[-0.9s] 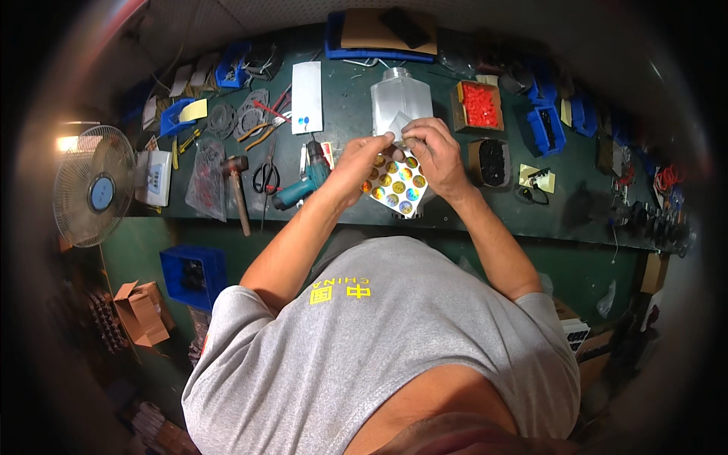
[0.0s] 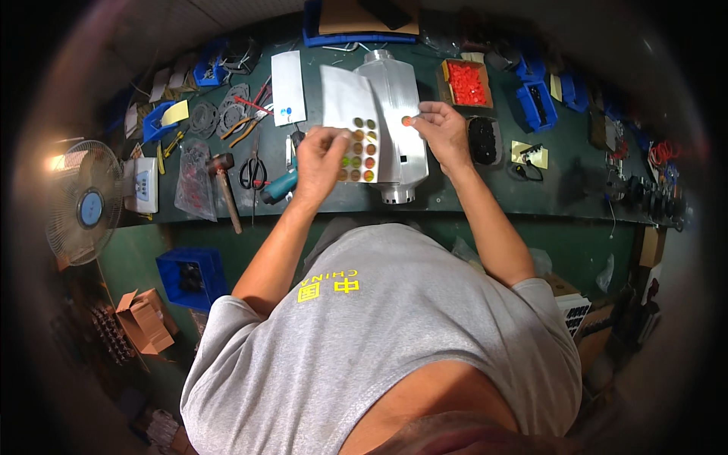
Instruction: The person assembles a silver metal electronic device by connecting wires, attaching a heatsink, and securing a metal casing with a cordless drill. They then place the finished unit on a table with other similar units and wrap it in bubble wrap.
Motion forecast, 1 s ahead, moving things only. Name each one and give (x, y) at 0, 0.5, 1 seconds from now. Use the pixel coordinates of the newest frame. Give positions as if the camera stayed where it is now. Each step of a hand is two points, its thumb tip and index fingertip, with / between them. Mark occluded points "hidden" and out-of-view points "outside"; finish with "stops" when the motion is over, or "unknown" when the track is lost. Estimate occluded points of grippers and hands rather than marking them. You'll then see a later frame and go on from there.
white sheet of round holographic stickers: (351, 123) (327, 154) (328, 152)
round holographic sticker: (407, 121) (404, 140) (402, 143)
left hand: (347, 137)/(349, 140) (320, 159)/(321, 163) (322, 158)/(322, 163)
right hand: (410, 123)/(416, 110) (409, 137)/(416, 126) (408, 141)/(416, 131)

